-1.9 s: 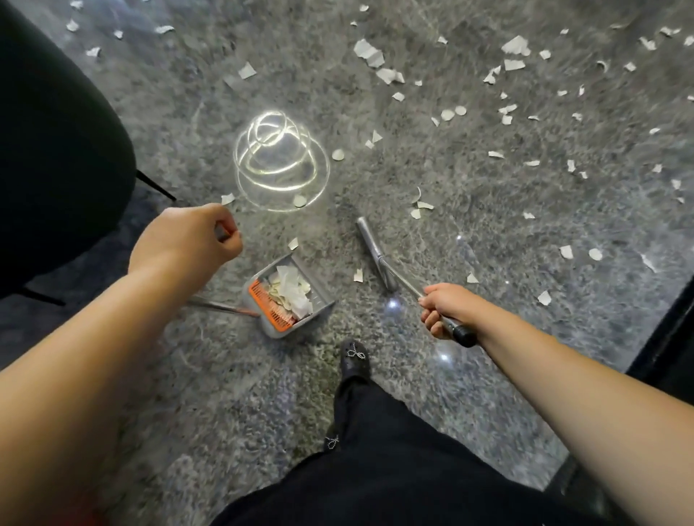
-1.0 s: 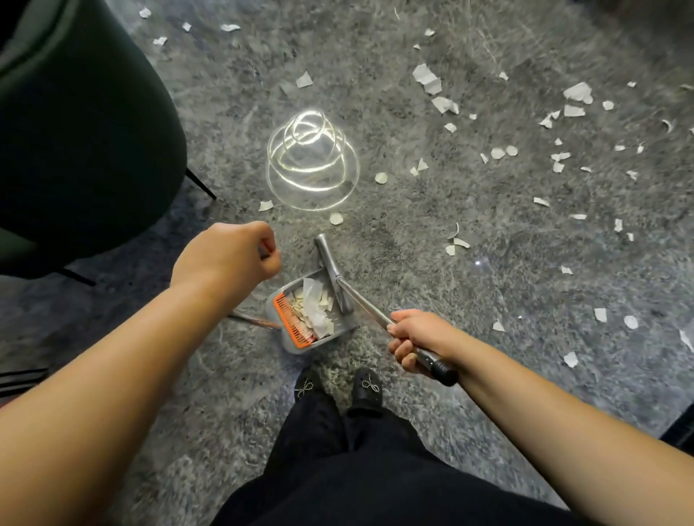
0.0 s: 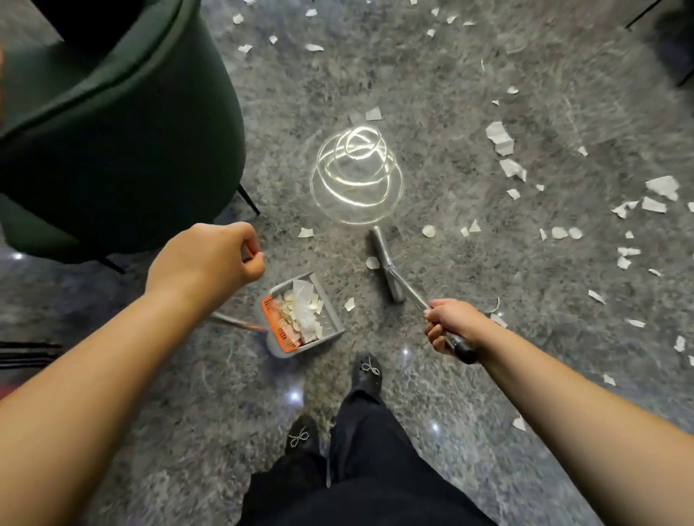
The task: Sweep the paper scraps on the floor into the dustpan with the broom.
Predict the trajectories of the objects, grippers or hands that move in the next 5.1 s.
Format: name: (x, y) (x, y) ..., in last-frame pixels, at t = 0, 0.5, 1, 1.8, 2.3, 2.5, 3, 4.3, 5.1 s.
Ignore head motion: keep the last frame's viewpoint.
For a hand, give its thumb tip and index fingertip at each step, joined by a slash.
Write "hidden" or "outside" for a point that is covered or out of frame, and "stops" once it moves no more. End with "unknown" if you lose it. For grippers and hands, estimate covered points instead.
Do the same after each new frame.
broom with metal handle: (391, 270) (339, 289) (303, 291) (313, 162) (292, 170) (285, 181) (329, 176) (576, 178) (491, 178)
gray dustpan with orange comb: (300, 316) (298, 300) (271, 325) (258, 204) (259, 171) (262, 177) (287, 183) (506, 139) (491, 143)
left hand: (261, 254)/(251, 255) (265, 242)/(255, 242) (225, 269)/(215, 270) (208, 144)/(200, 147) (208, 123)/(202, 123) (210, 122)/(204, 125) (235, 131)/(229, 134) (515, 70)/(506, 68) (493, 70)/(486, 70)
right hand: (427, 317)/(419, 309) (387, 340)/(376, 329) (371, 338)/(362, 318) (362, 191)/(352, 181) (345, 193)/(333, 187) (346, 200)/(335, 201) (383, 226)/(372, 220) (595, 219)/(589, 209) (534, 227)/(518, 226)

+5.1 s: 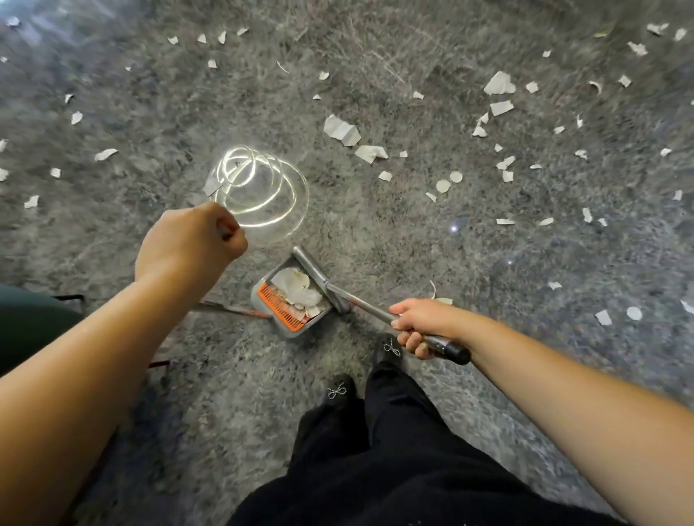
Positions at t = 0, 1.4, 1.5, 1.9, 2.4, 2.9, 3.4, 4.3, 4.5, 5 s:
broom with metal handle: (330, 287) (495, 339) (478, 334) (478, 345) (616, 416) outside outside outside (682, 473) (665, 487)
gray dustpan with orange comb: (294, 296) (459, 320) (460, 322) (471, 339) (608, 421) outside outside outside outside outside
left hand: (240, 229)/(234, 229) (485, 242)/(477, 243) (488, 244)/(479, 245) (478, 257)/(476, 258) (621, 338)/(619, 336) outside outside outside outside outside
right hand: (395, 325)/(386, 314) (498, 398)/(495, 377) (485, 398)/(483, 376) (520, 429)/(512, 401) (633, 505)/(626, 475) outside outside outside outside outside

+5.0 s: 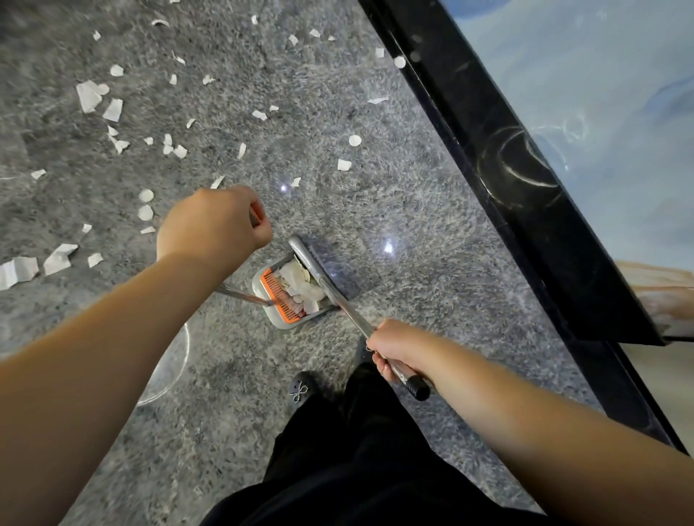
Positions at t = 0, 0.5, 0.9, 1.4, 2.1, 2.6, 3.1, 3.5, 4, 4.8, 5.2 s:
broom with metal handle: (330, 289) (315, 281) (335, 206) (362, 82) (337, 72) (275, 95) (292, 42) outside outside outside outside
gray dustpan with orange comb: (295, 290) (271, 294) (253, 231) (258, 113) (265, 63) (248, 67) (259, 27) outside outside outside outside
left hand: (262, 219)/(255, 221) (220, 224)/(213, 228) (158, 175)/(152, 178) (195, 56)/(188, 60) (205, 16)/(198, 15) (197, 16)/(191, 13) outside outside outside outside outside
right hand: (376, 347)/(367, 348) (372, 348)/(369, 347) (378, 271)/(378, 270) (406, 130)/(404, 128) (384, 97)/(384, 101) (344, 108)/(342, 112) (356, 70)/(351, 75) (389, 25)/(387, 19) outside outside outside

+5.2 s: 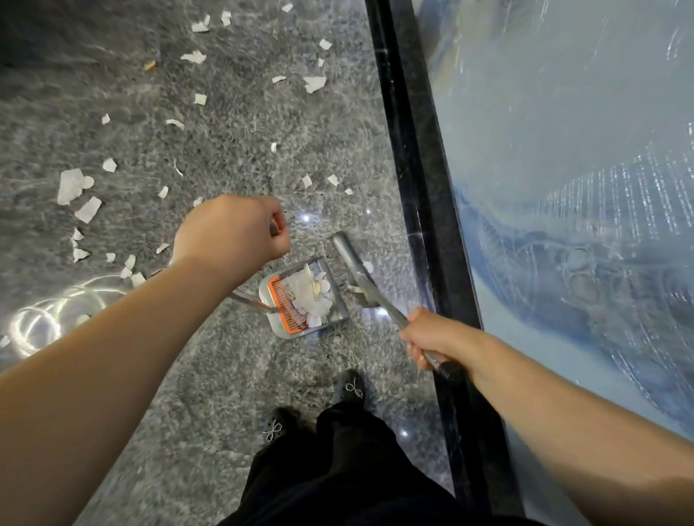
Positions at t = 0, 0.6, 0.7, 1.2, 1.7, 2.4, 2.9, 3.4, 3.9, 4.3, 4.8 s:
broom with metal handle: (362, 280) (310, 321) (301, 317) (280, 313) (271, 318) (232, 350) (271, 284) (330, 176) (330, 151) (292, 187) (231, 231)
gray dustpan with orange comb: (304, 297) (266, 338) (258, 342) (186, 379) (169, 377) (166, 389) (168, 371) (214, 280) (224, 244) (211, 256) (189, 299)
left hand: (277, 228)/(270, 229) (229, 254)/(220, 258) (200, 265)/(191, 269) (115, 308)/(106, 314) (154, 280)/(150, 283) (113, 313)/(106, 319) (82, 303)/(77, 305) (139, 248)/(128, 254) (135, 234)/(133, 242) (136, 235)/(130, 242) (103, 298)/(102, 306)
right hand: (408, 340)/(406, 329) (361, 400)/(358, 395) (358, 403)/(356, 399) (334, 386)/(331, 381) (318, 365)/(314, 362) (304, 420)/(301, 413) (321, 347)/(321, 333) (369, 218)/(365, 215) (364, 172)/(356, 176) (337, 209)/(328, 207) (306, 245)/(296, 241)

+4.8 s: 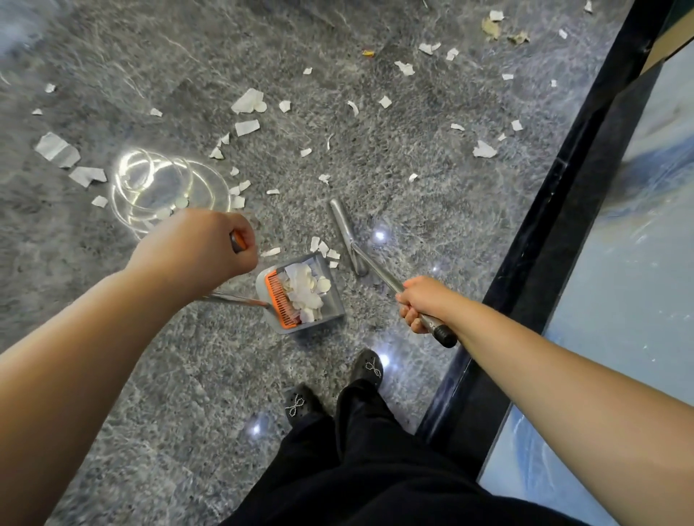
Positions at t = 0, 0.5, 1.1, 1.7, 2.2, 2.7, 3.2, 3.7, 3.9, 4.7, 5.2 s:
broom with metal handle: (355, 246) (326, 262) (242, 325) (222, 298) (181, 236) (138, 247) (125, 251) (85, 201) (67, 185) (38, 179) (12, 253)
gray dustpan with orange comb: (300, 293) (210, 323) (188, 336) (157, 349) (84, 320) (73, 279) (71, 281) (39, 256) outside outside outside
left hand: (247, 247)/(243, 253) (131, 258)/(133, 263) (134, 245)/(132, 246) (24, 299)/(24, 302) outside outside outside outside outside outside outside
right hand: (403, 302)/(399, 294) (371, 301)/(360, 302) (315, 353)/(307, 355) (302, 336)/(295, 334) (258, 246)/(245, 245) (213, 238)/(202, 240) (207, 247)/(197, 244) (180, 208)/(172, 203) (156, 194)/(141, 187) (99, 181)/(100, 186) (81, 244)/(83, 247)

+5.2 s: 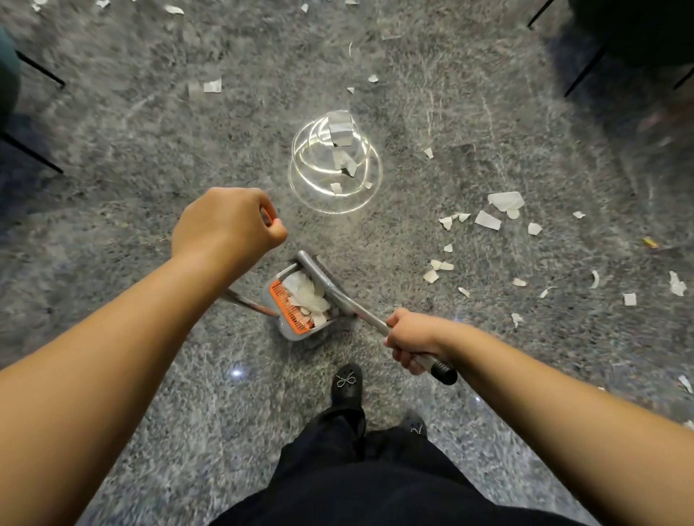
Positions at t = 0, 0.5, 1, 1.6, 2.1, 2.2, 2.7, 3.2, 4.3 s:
broom with metal handle: (337, 295) (349, 297) (463, 273) (632, 298) (671, 306) (663, 296) (580, 279) (514, 265) (546, 232)
gray dustpan with orange comb: (305, 300) (318, 310) (408, 293) (518, 271) (542, 257) (542, 255) (530, 253) (518, 257) (503, 223)
left hand: (280, 220)/(271, 223) (266, 233)/(258, 237) (362, 223)/(357, 222) (513, 189)/(510, 189) (526, 181)/(520, 180) (520, 181)/(515, 181) (511, 184)/(506, 183) (513, 187)/(505, 185) (483, 134)/(478, 133)
right hand: (394, 342)/(385, 335) (406, 361)/(403, 356) (506, 353)/(504, 343) (651, 371)/(661, 368) (674, 354)/(672, 345) (670, 346)/(665, 337) (602, 333)/(588, 325) (549, 322)/(546, 318) (567, 308)/(569, 303)

